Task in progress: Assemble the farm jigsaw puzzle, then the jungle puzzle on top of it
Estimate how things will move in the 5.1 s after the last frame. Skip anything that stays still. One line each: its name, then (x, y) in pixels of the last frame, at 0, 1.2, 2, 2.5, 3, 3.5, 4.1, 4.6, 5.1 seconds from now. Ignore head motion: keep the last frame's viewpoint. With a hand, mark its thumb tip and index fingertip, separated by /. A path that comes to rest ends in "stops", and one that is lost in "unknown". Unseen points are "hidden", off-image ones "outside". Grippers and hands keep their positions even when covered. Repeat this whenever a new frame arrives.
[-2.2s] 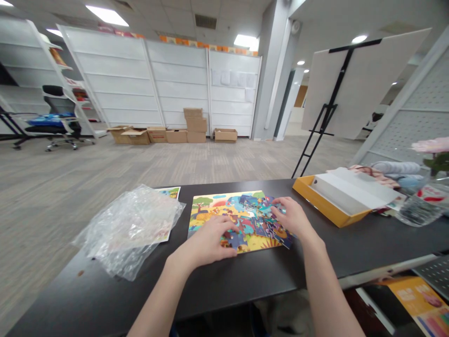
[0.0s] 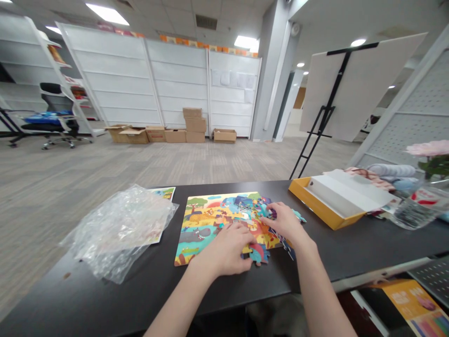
dark blue corner puzzle piece: hidden hidden hidden hidden (240, 202) (239, 202) (231, 206) (221, 210) (192, 201)
clear plastic bag: (121, 230) (121, 230) (121, 230) (121, 230) (121, 230) (121, 230) (121, 230) (121, 230) (109, 230)
left hand: (252, 262)/(257, 250) (252, 244)/(252, 230) (252, 243)/(250, 232) (251, 242)/(250, 232) (244, 236)/(242, 229) (234, 227)/(233, 220) (224, 216)/(227, 206) (213, 217)/(218, 213) (192, 205)/(195, 202)
right hand: (263, 216)/(266, 210) (263, 222)/(262, 216) (263, 219)/(259, 218) (243, 203)/(244, 194) (251, 206)/(252, 201) (241, 204)/(242, 197) (237, 213)/(234, 201) (233, 218)/(231, 211) (250, 202)/(249, 200)

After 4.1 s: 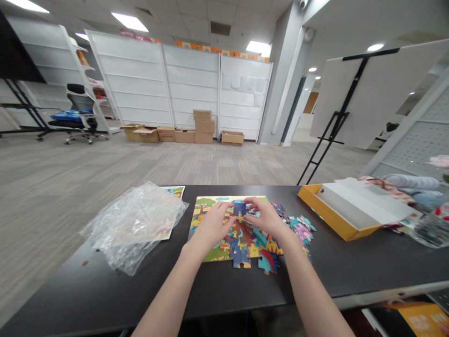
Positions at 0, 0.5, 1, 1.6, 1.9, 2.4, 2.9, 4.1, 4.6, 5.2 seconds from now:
dark blue corner puzzle piece: (239, 209) (229, 212) (200, 201) stops
light blue leafy puzzle piece: hidden hidden hidden hidden hidden hidden hidden (224, 219) (200, 228) (195, 236)
light blue leafy puzzle piece: hidden hidden hidden hidden hidden hidden hidden hidden (251, 207) (240, 207)
clear plastic bag: (135, 226) (135, 226) (124, 224) (120, 225) stops
left hand: (232, 218)/(236, 208) (221, 218)/(226, 214) (201, 204)/(204, 202) (197, 203)/(202, 202) (194, 203)/(202, 201) (194, 207)/(203, 201) (197, 205)/(205, 196) (225, 221)/(224, 210) (202, 232)/(202, 223) (194, 242)/(198, 228)
right hand: (245, 216)/(242, 204) (241, 220)/(239, 214) (259, 205)/(257, 204) (258, 209)/(257, 209) (255, 211)/(253, 207) (254, 212)/(250, 205) (252, 213)/(248, 203) (239, 210)/(236, 203) (249, 212)/(249, 207) (240, 211)/(238, 204)

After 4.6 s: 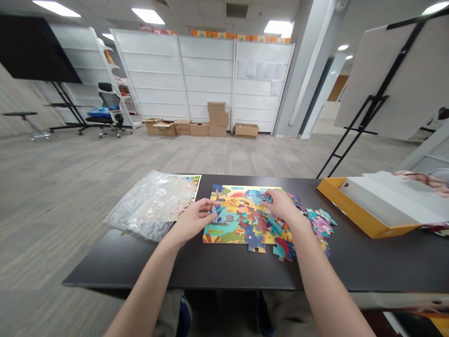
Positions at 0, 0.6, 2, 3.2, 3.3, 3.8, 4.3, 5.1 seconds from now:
light blue leafy puzzle piece: (217, 213) (212, 220) (212, 231) stops
light blue leafy puzzle piece: (266, 198) (256, 196) (230, 226) (227, 226) (226, 226) (224, 229) (227, 232) (227, 232)
left hand: (220, 216)/(218, 208) (212, 225)/(215, 213) (210, 246)/(216, 224) stops
right hand: (264, 203)/(264, 197) (256, 200)/(253, 193) (235, 233)/(229, 219) (231, 218)/(233, 213) (228, 221)/(232, 215) (229, 226)/(235, 226) (237, 222)/(240, 223) (263, 248)/(263, 236)

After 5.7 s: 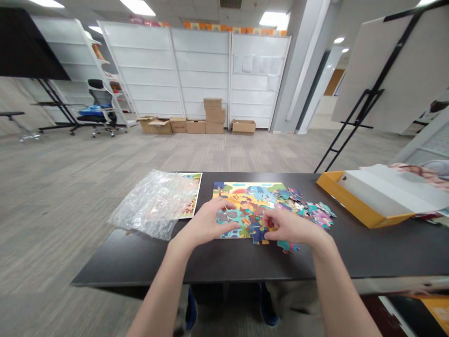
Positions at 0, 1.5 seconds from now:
left hand: (238, 226)/(236, 212) (255, 235)/(253, 221)
right hand: (268, 237)/(268, 231) (287, 210)/(285, 211)

